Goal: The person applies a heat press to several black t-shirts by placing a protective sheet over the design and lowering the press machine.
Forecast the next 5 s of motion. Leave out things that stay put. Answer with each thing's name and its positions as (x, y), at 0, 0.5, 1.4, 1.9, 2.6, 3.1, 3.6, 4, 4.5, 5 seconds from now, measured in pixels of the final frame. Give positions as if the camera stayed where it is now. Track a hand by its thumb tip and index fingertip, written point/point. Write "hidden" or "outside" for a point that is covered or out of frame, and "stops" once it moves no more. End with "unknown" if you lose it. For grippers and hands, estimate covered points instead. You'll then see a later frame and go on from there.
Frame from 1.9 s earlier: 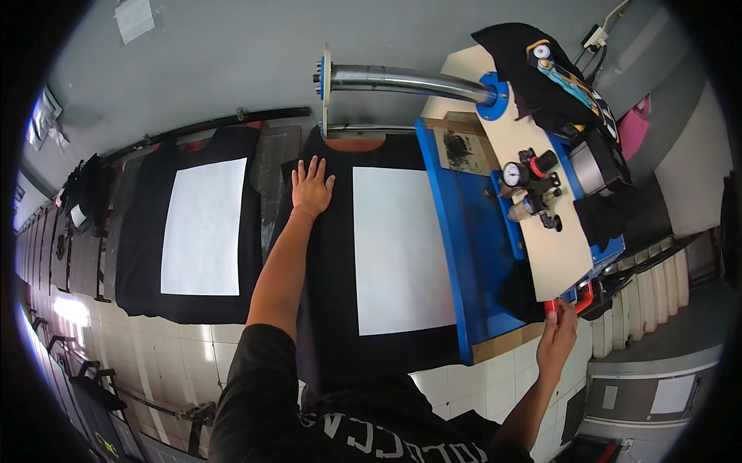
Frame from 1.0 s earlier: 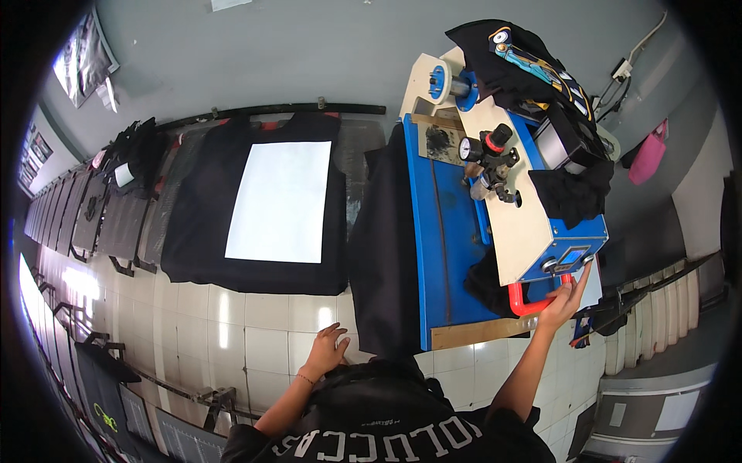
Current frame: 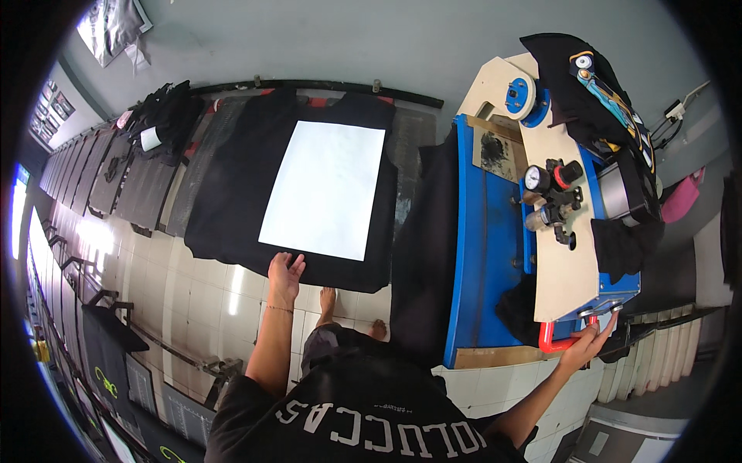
white protective sheet: (326, 189) (313, 181) (359, 156) (407, 56) (288, 221) (231, 390) outside (285, 460) hidden hidden
left hand: (285, 253)/(286, 251) (282, 250)/(287, 250) (333, 227)/(327, 201) (353, 171)/(344, 150) (313, 279)/(314, 277) (228, 434)/(229, 429) outside (249, 328)/(230, 318) (388, 197)/(374, 175) (396, 133)/(379, 117)
right hand: (599, 326)/(617, 312) (543, 311)/(558, 294) (398, 146)/(406, 151) (403, 39)/(416, 41) (309, 293)/(312, 289) (342, 369)/(335, 358) (355, 373)/(348, 360) (490, 364)/(484, 349) (592, 344)/(583, 330) (590, 370)/(586, 357)

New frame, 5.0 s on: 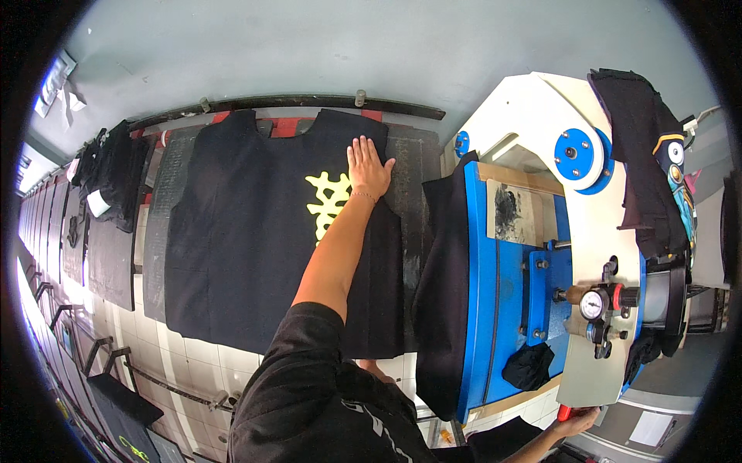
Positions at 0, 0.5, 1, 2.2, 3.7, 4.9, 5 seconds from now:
left hand: (391, 158)/(367, 138) (408, 288)/(392, 256) (343, 307)/(318, 281) (345, 331)/(325, 306) (407, 351)/(407, 347) (412, 353)/(407, 352) (415, 354)/(407, 353)
right hand: (597, 409)/(594, 396) (599, 406)/(589, 399) (604, 395)/(597, 384) (604, 393)/(596, 383) (592, 397)/(578, 390) (590, 408)/(574, 396) (589, 410)/(574, 396)

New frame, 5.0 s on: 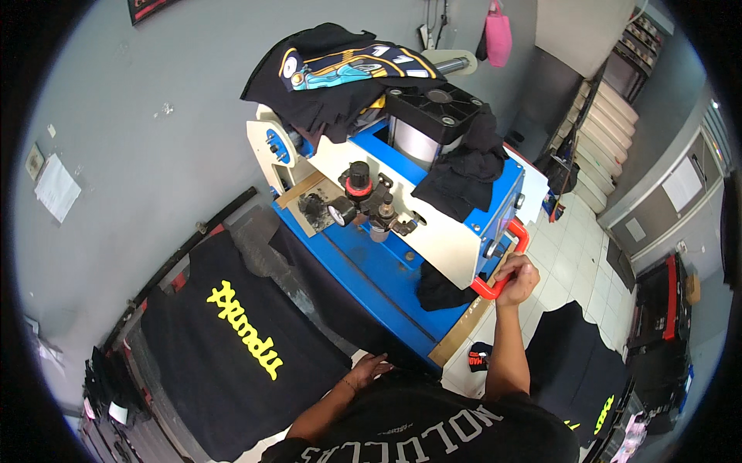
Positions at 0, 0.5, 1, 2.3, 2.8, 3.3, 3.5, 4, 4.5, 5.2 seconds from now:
blue and cream heat press head: (383, 214) (389, 202) (399, 188) (412, 170) stops
white protective sheet: hidden (393, 300) (393, 300) (315, 326) (189, 343) (100, 342) (76, 339) (195, 391) (202, 388) (205, 377)
black t-shirt with neon yellow lettering: (336, 301) (336, 301) (306, 353) (259, 414) (139, 367) (105, 356) (105, 397) (182, 435) (189, 425) (201, 416)
left hand: (384, 355)/(383, 359) (380, 373)/(380, 376) (327, 423)/(333, 419) outside/(225, 457) unknown
right hand: (529, 264)/(503, 268) (525, 242)/(503, 248) (489, 233)/(493, 234) (454, 349)/(441, 335) (51, 258)/(58, 236) (49, 295)/(51, 289) (87, 384)/(82, 365) (269, 433)/(269, 424) (292, 429)/(295, 428) (306, 438)/(311, 437)

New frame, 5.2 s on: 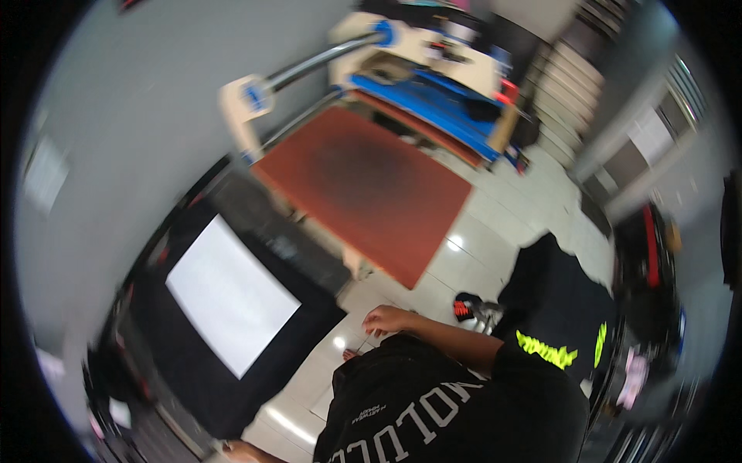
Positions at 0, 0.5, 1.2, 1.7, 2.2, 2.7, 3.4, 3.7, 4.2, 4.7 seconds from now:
black t-shirt with neon yellow lettering: (551, 307) (547, 310) (590, 289) (582, 285) (608, 273) (596, 279) (616, 244) (572, 217) (612, 145) (374, 194)
left hand: (223, 441)/(224, 444) (408, 247)/(408, 249) (544, 274)/(546, 273) (566, 278)/(552, 275) (586, 268)/(582, 273) (570, 250)/(566, 255) (577, 185)/(578, 186) (523, 145)/(523, 153) (385, 135)/(373, 131) (238, 213)/(217, 205)
right hand: (363, 325)/(364, 328) (575, 304)/(580, 307) (577, 302)/(577, 304) (570, 300)/(566, 303) (591, 285)/(595, 282) (611, 321)/(607, 325) (592, 303)/(563, 294) (557, 326)/(523, 305) (629, 253)/(640, 231) (456, 135)/(464, 116)

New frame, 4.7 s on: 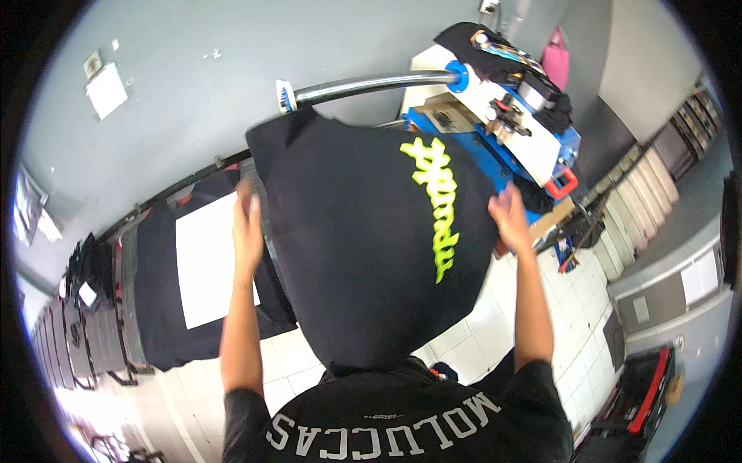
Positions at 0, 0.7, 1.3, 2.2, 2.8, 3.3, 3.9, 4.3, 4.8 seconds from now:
white protective sheet: outside outside outside outside outside outside outside outside (387, 254)
black t-shirt with neon yellow lettering: (365, 231) (365, 257) (376, 249) (363, 237) (357, 246) (356, 255) stops
left hand: (257, 200)/(247, 186) (295, 354)/(318, 341) (285, 338)/(282, 326) (243, 296)/(240, 295) (269, 336)/(262, 330) (275, 349)/(267, 344) outside (288, 462)/outside (389, 299)/(413, 285)
right hand: (490, 202)/(510, 185) (475, 307)/(467, 305) (511, 246)/(497, 239) (504, 223)/(500, 220) (483, 261)/(481, 267) (483, 274)/(481, 280) (408, 282)/(404, 276) (376, 323)/(364, 314) (469, 272)/(462, 266)

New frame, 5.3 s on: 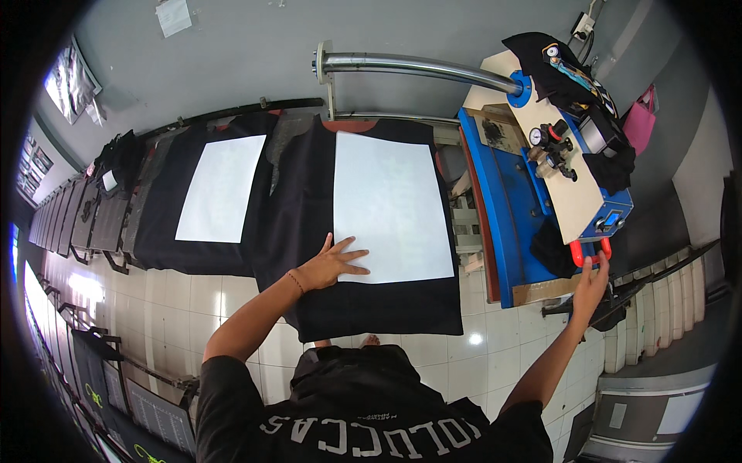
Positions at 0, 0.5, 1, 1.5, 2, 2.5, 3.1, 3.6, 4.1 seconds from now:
white protective sheet: (391, 208) (396, 215) (445, 217) (445, 217) hidden hidden hidden hidden hidden
white protective sheet: (219, 189) (219, 189) (219, 189) (219, 189) (219, 189) (219, 189) (341, 185) (348, 189) (362, 176)
left hand: (335, 271)/(366, 273) (337, 276)/(371, 271) (382, 193)/(368, 174) (453, 283)/(438, 257) (450, 315)/(434, 289) (387, 325)/(376, 312) (323, 297)/(315, 290) (296, 257)/(288, 248) (331, 237)/(319, 217)
right hand: (592, 258)/(595, 255) (566, 241)/(577, 248) (564, 252)/(578, 245) (603, 247)/(617, 232) (606, 246)/(617, 229) (606, 239)/(616, 226) (304, 240)/(305, 219) (305, 228)/(308, 225) (382, 134)/(385, 137)

